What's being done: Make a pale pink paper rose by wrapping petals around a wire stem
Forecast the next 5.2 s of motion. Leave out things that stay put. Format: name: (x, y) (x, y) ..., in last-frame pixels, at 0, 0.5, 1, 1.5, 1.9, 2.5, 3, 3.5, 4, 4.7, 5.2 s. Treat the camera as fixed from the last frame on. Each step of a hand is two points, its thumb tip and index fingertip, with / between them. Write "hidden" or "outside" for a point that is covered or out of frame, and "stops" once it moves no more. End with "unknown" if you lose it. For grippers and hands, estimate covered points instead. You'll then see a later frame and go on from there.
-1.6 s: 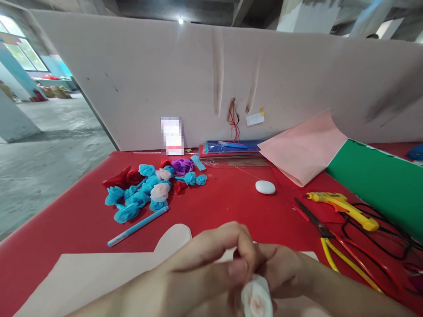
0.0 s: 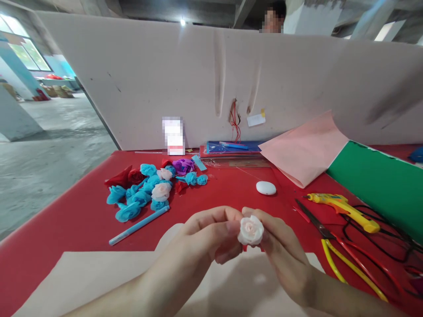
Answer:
pale pink paper rose on wire stem: (251, 231) (252, 231) (249, 226) (250, 225) (247, 232) (247, 226) (250, 230) (249, 229) (248, 260) (246, 266) (243, 266)
left hand: (242, 220)/(242, 242) (245, 224)/(249, 249) (252, 238)/(250, 243) (254, 245)/(253, 243) (250, 245)/(255, 260) (247, 238)/(249, 254) (245, 245)/(257, 273) (239, 239)/(227, 253) (219, 247)/(232, 257) (227, 235)/(234, 249) (238, 233)/(236, 247)
right hand: (255, 225)/(245, 250) (257, 230)/(241, 224) (255, 224)/(247, 247) (255, 228)/(246, 248) (252, 234)/(245, 248) (250, 229)/(248, 246) (248, 229)/(243, 244) (245, 236)/(236, 256) (238, 258)/(228, 278) (236, 257)/(229, 278) (235, 261)/(231, 284)

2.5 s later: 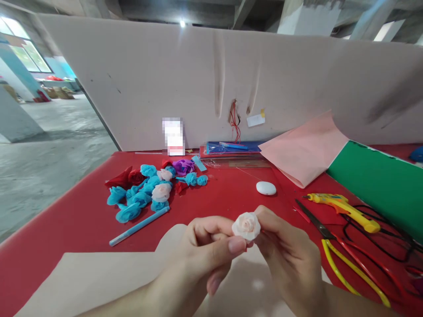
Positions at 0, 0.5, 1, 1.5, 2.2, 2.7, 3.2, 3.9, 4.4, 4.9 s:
pale pink paper rose on wire stem: (247, 226) (250, 230) (248, 229) (247, 260) (246, 266) (243, 266) (248, 244) (248, 234) stops
left hand: (247, 238)/(249, 254) (244, 245)/(257, 274) (239, 239)/(227, 253) (219, 247)/(231, 257) (227, 235)/(234, 249) (238, 234)/(236, 247) (232, 220)/(245, 248) (232, 215)/(248, 225) (236, 218)/(242, 241) (228, 214)/(236, 241)
right hand: (249, 229)/(247, 246) (248, 229)/(243, 244) (244, 236)/(236, 256) (237, 258)/(228, 279) (235, 258)/(229, 279) (234, 261)/(231, 285) (242, 251)/(229, 264) (245, 238)/(225, 255) (245, 235)/(229, 252) (246, 235)/(238, 258)

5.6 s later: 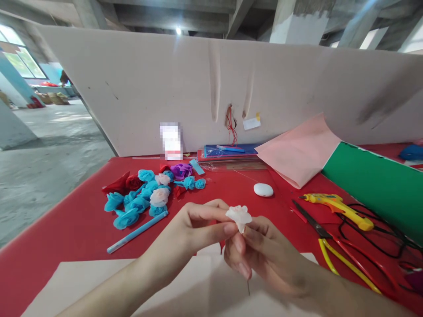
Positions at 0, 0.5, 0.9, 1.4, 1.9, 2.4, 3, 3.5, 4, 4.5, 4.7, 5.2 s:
pale pink paper rose on wire stem: (239, 218) (239, 222) (237, 209) (243, 192) (226, 226) (224, 228) (225, 228) (225, 228) (230, 223) (264, 238) (267, 232) (250, 218)
pale pink paper petal: hidden hidden (211, 246) (211, 246) (210, 245) (209, 245) (196, 235) (203, 248) (207, 247) (227, 199) (240, 207) (236, 199)
left hand: (239, 227)/(246, 254) (239, 228)/(242, 241) (231, 215)/(242, 227) (214, 235)/(224, 236) (201, 249)/(211, 247) (201, 251)/(208, 258) (197, 232)/(197, 231) (202, 250)/(203, 242) (198, 248)/(203, 252) (208, 198)/(214, 203) (221, 206)/(241, 210) (233, 206)/(243, 198)
right hand: (241, 225)/(241, 261) (237, 232)/(230, 254) (238, 220)/(233, 233) (240, 194)/(238, 216) (224, 229)/(225, 253) (223, 232)/(223, 254) (223, 231)/(225, 255) (223, 232)/(226, 257) (228, 230)/(227, 254) (256, 226)/(237, 228) (262, 226)/(236, 227) (250, 215)/(230, 222)

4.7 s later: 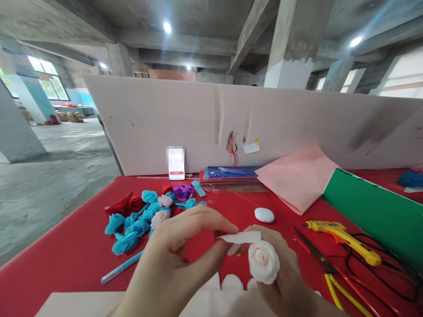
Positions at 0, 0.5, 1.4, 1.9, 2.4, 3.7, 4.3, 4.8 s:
pale pink paper rose on wire stem: (264, 262) (249, 247) (239, 240) (231, 237) (223, 225) (228, 233) (232, 239) (233, 242)
pale pink paper petal: (241, 238) (238, 230) (238, 224) (232, 222) (225, 216) (229, 223) (231, 232) (232, 232)
left hand: (225, 235)/(242, 240) (235, 235)/(243, 228) (239, 250)/(240, 215) (229, 249)/(229, 220) (228, 229)/(231, 216) (231, 239)/(230, 216) (237, 252)/(230, 231) (239, 251)/(230, 236)
right hand: (259, 255)/(237, 256) (249, 244)/(232, 250) (238, 240)/(235, 227) (235, 240)/(226, 231) (230, 238)/(221, 243) (236, 227)/(229, 265) (242, 253)/(228, 262) (235, 248)/(231, 274)

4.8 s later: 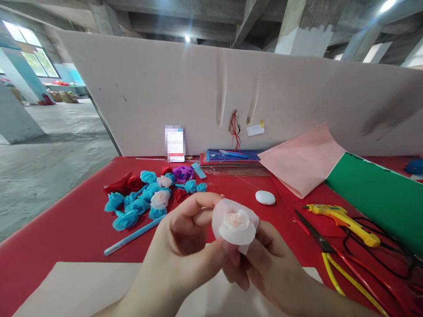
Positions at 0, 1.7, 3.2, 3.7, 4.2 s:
pale pink paper rose on wire stem: (235, 225) (234, 220) (227, 228) (224, 231) (208, 241)
pale pink paper petal: (235, 213) (245, 217) (238, 231) (236, 233) (215, 245)
right hand: (237, 231)/(232, 258) (237, 231)/(244, 261) (234, 243)/(241, 271) (226, 249)/(235, 274) (214, 245)/(219, 271)

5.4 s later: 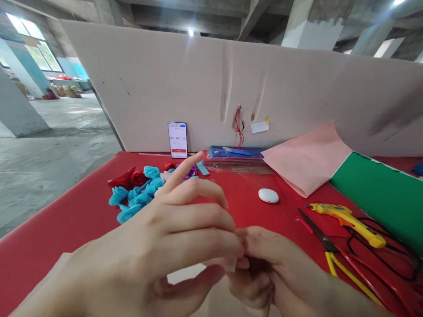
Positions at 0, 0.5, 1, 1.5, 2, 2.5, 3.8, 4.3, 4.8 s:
pale pink paper rose on wire stem: (225, 262) (219, 266) (214, 244) (217, 235) (223, 232) (213, 228) (255, 221) (255, 219) (253, 223)
pale pink paper petal: (228, 263) (223, 272) (227, 274) (223, 252) (230, 242) hidden hidden hidden hidden
left hand: (207, 253)/(239, 258) (192, 246)/(231, 264) (208, 245)/(224, 266) (208, 230)/(224, 249) (213, 227)/(228, 225) (215, 213)/(231, 210) unknown
right hand: (227, 238)/(245, 265) (227, 244)/(246, 266) (222, 244)/(243, 271) (226, 239)/(234, 258) (230, 232)/(234, 263) (232, 245)/(232, 275) (249, 222)/(240, 241) (243, 224)/(245, 242) (245, 228)/(248, 249)

